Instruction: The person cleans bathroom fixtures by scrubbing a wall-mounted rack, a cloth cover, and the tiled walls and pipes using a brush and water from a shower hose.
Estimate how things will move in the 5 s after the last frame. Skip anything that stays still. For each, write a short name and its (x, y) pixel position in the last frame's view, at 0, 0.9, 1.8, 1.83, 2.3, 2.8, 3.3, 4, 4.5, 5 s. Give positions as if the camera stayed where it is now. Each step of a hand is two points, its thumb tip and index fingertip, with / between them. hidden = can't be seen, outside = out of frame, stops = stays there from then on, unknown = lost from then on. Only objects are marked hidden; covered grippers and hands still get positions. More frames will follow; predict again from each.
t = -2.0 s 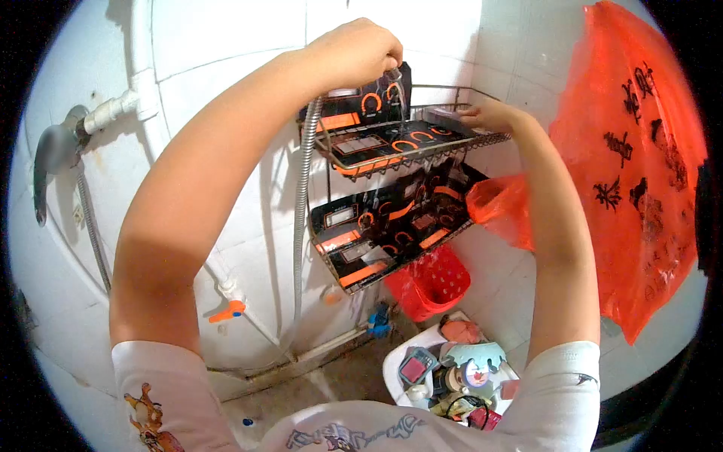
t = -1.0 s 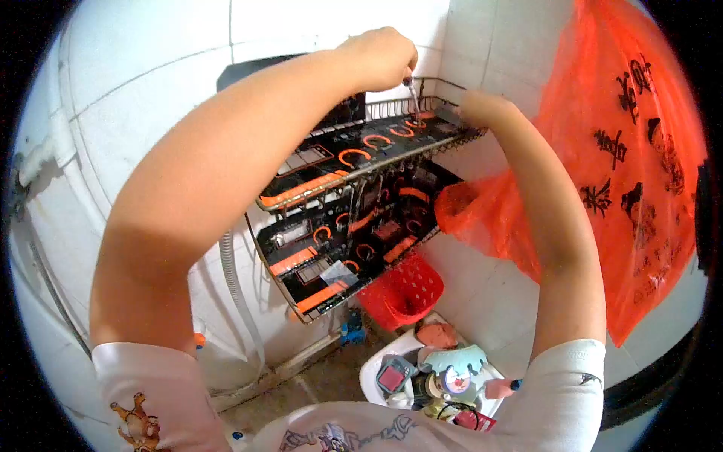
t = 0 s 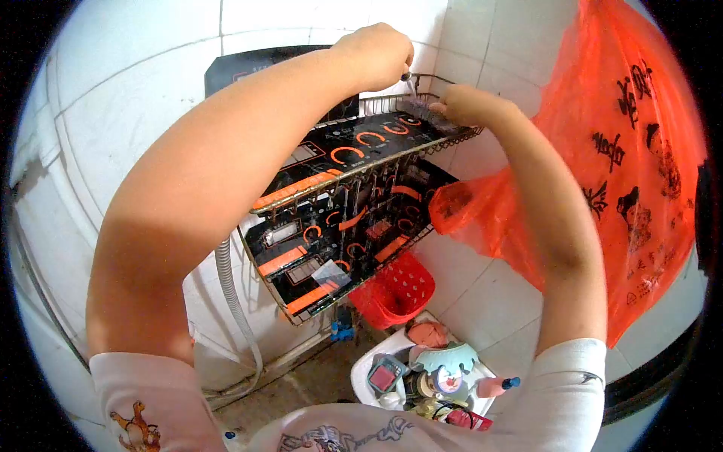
metal shower hose: (235, 307) (236, 312) (239, 310) (239, 310) (239, 310) (239, 313) (243, 317) (225, 314) (168, 347) (216, 391)
pink scrub brush: (423, 110) (424, 115) (460, 105) (459, 106) (468, 110) (435, 122) (411, 131) (350, 117) (381, 108) (368, 269)
left hand: (401, 66)/(400, 62) (405, 74)/(404, 68) (418, 75)/(419, 70) (417, 74)/(419, 70) (415, 69)/(416, 68) (409, 82)/(410, 80) (388, 99)/(386, 100) (286, 90)/(288, 88) (131, 158)/(144, 144) (240, 263)/(244, 255)
right hand: (430, 109)/(451, 115) (432, 109)/(457, 117) (483, 106)/(463, 96) (483, 106)/(462, 96) (478, 93)/(477, 91) (441, 112)/(451, 110) (421, 122)/(427, 120) (353, 117)/(373, 120) (407, 99)/(413, 86) (384, 270)/(393, 257)

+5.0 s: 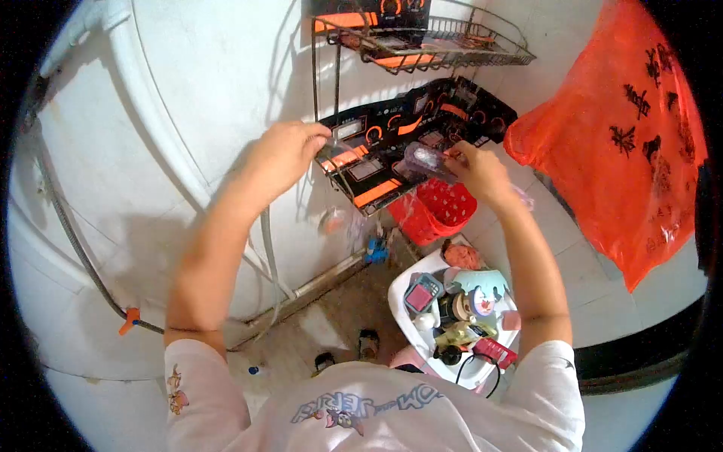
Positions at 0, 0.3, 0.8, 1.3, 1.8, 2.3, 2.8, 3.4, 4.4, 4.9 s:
metal shower hose: (275, 294) (295, 286) (301, 280) (312, 287) (314, 279) (337, 278) (328, 296) (345, 261) (345, 274) (345, 303)
pink scrub brush: (435, 163) (379, 167) (361, 161) (358, 171) (386, 175) (405, 156) (449, 125) (479, 115) (469, 138) (438, 153)
left hand: (319, 141)/(320, 137) (335, 149)/(338, 143) (341, 145)/(342, 139) (343, 145)/(344, 139) (335, 152)/(336, 147) (399, 137)/(398, 130) (404, 132)/(405, 126) (448, 87)/(447, 80) (420, 124)/(422, 116) (372, 150)/(375, 140)
right hand: (451, 163)/(458, 154) (400, 165)/(399, 163) (380, 164)/(382, 161) (378, 170)/(381, 166) (400, 172)/(396, 167) (421, 174)/(418, 148) (455, 142)/(455, 140) (484, 124)/(482, 116) (475, 147)/(477, 139) (452, 175)/(442, 159)

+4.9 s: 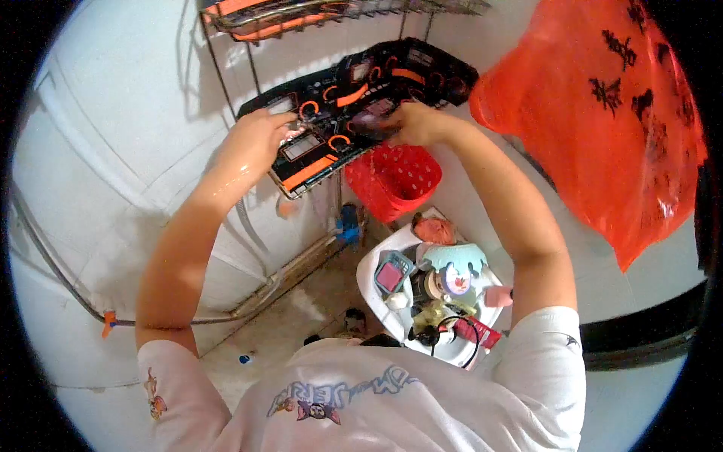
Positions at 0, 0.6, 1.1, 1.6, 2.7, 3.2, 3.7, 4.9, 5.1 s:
metal shower hose: (271, 294) (253, 295) (248, 302) (158, 326) (238, 258) (229, 259) (230, 279) stops
pink scrub brush: (375, 122) (361, 121) (355, 111) (411, 129) hidden hidden hidden hidden hidden
left hand: (285, 129)/(290, 117) (252, 151)/(257, 138) (231, 162)/(238, 145) (300, 215)/(313, 189) (361, 187)/(363, 171) (370, 188)/(373, 170) (393, 204)/(392, 190) (391, 203)/(388, 198) (391, 210)/(386, 203)
right hand: (392, 144)/(382, 128) (375, 130)/(373, 126) (377, 127)/(353, 115) (430, 160)/(422, 132) (390, 181)/(391, 181) (400, 185)/(400, 186) (408, 198)/(408, 200) (389, 184)/(385, 182) (394, 184)/(386, 181)

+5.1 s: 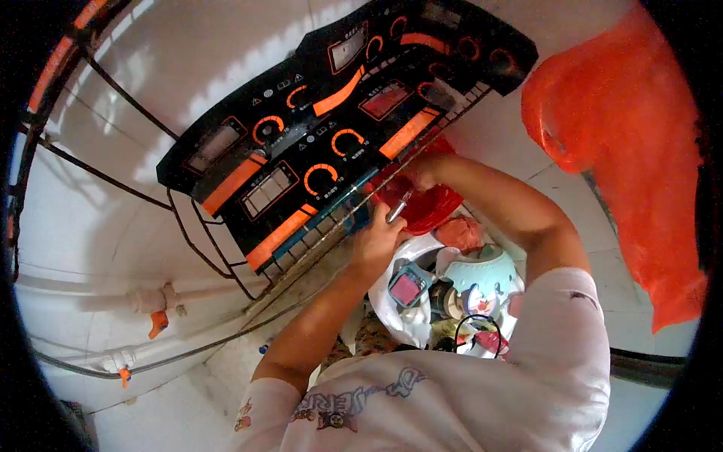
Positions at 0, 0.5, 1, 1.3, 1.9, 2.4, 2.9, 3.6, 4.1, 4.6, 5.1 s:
metal shower hose: (220, 341) (216, 340) (214, 358) (215, 356) (208, 363) (208, 367) (209, 346) (159, 401) outside outside outside
pink scrub brush: hidden (499, 163) (495, 159) (473, 168) (471, 203) (499, 201) (408, 214) (266, 363) (197, 428) (126, 429) hidden
red perforated plastic basket: (424, 198) (435, 192) (429, 188) (427, 189) (424, 183) (405, 193) stops
left hand: (405, 235)/(399, 226) (411, 203)/(401, 198) (378, 166)/(377, 165) (379, 164)/(376, 166) (388, 174)/(384, 174) (396, 235)/(403, 215) (311, 265)/(298, 251) (196, 423)/(192, 413) outside unknown
right hand: (411, 186)/(401, 180) (504, 196)/(505, 153) (497, 190)/(497, 146) (469, 195)/(483, 159) (462, 220)/(479, 199) (500, 210)/(503, 196) (420, 240)/(426, 203) (285, 384)/(274, 356) (213, 439)/(193, 422) (138, 436)/(125, 428) unknown

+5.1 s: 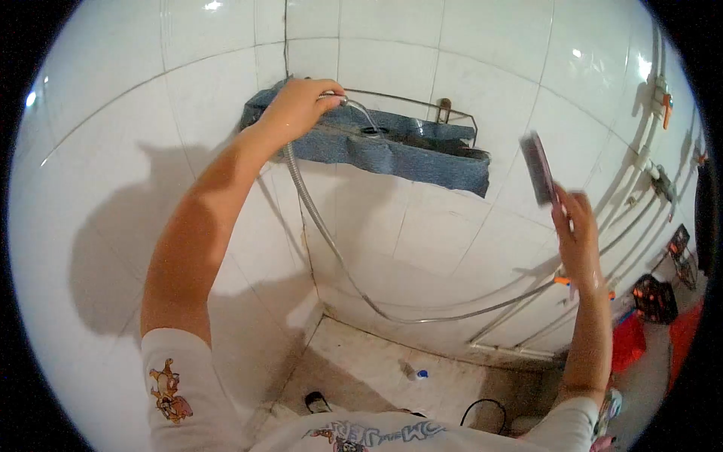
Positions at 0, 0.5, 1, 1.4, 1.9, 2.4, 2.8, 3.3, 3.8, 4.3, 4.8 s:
metal shower hose: (401, 320) (334, 299) (316, 269) (301, 259) (288, 283) (288, 279) (288, 293) (306, 305) (305, 292) (284, 303) (269, 286)
pink scrub brush: (541, 175) (431, 137) (318, 116) (321, 114) (285, 117) (290, 121) (288, 121) (317, 124) (432, 138) (267, 118) (271, 144)
left hand: (339, 102)/(338, 95) (291, 93)/(293, 88) (281, 83)/(283, 79) (258, 90)/(258, 88) (245, 94)/(245, 92) (237, 101)/(238, 98) (244, 105)/(245, 100) (272, 103)/(273, 100) (262, 105)/(263, 101) (233, 104)/(232, 101) (224, 115)/(225, 111)
right hand: (557, 209)/(557, 181) (442, 150)/(443, 148) (324, 125)/(335, 125) (326, 121)/(327, 120) (295, 124)/(298, 123) (307, 124)/(304, 124) (303, 126)/(304, 124) (317, 127)/(337, 130) (429, 146)/(446, 148) (270, 123)/(285, 124) (301, 142)/(282, 138)

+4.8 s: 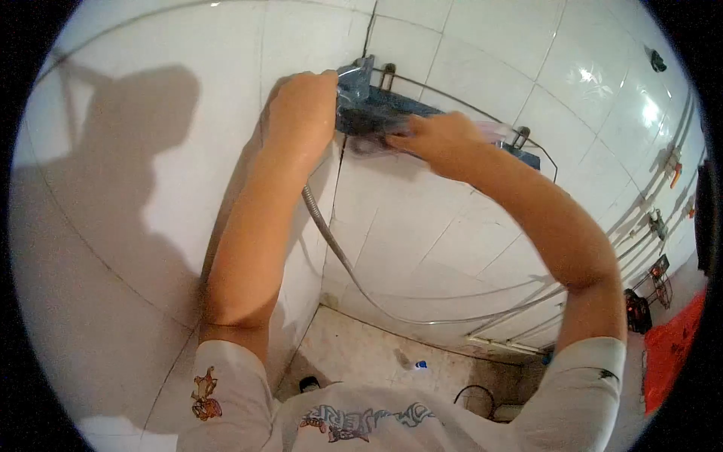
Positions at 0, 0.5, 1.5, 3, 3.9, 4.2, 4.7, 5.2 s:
metal shower hose: (395, 318) (385, 345) (436, 325) (393, 296) (392, 288) (397, 301) stops
pink scrub brush: (382, 142) (397, 151) (561, 217) (445, 124) (491, 149) (529, 151) (437, 122) (545, 160)
left hand: (331, 90)/(328, 85) (315, 108)/(313, 100) (465, 142)/(465, 129) (371, 83)/(367, 75) (365, 87)/(361, 81) (365, 91)/(363, 84) (364, 89)/(361, 84) (355, 72)/(351, 72)
right hand: (427, 150)/(398, 138) (431, 158)/(411, 148) (550, 244)/(558, 232) (451, 137)/(455, 139) (495, 157)/(498, 161) (526, 151)/(532, 153) (425, 121)/(439, 130) (546, 171)/(551, 172)

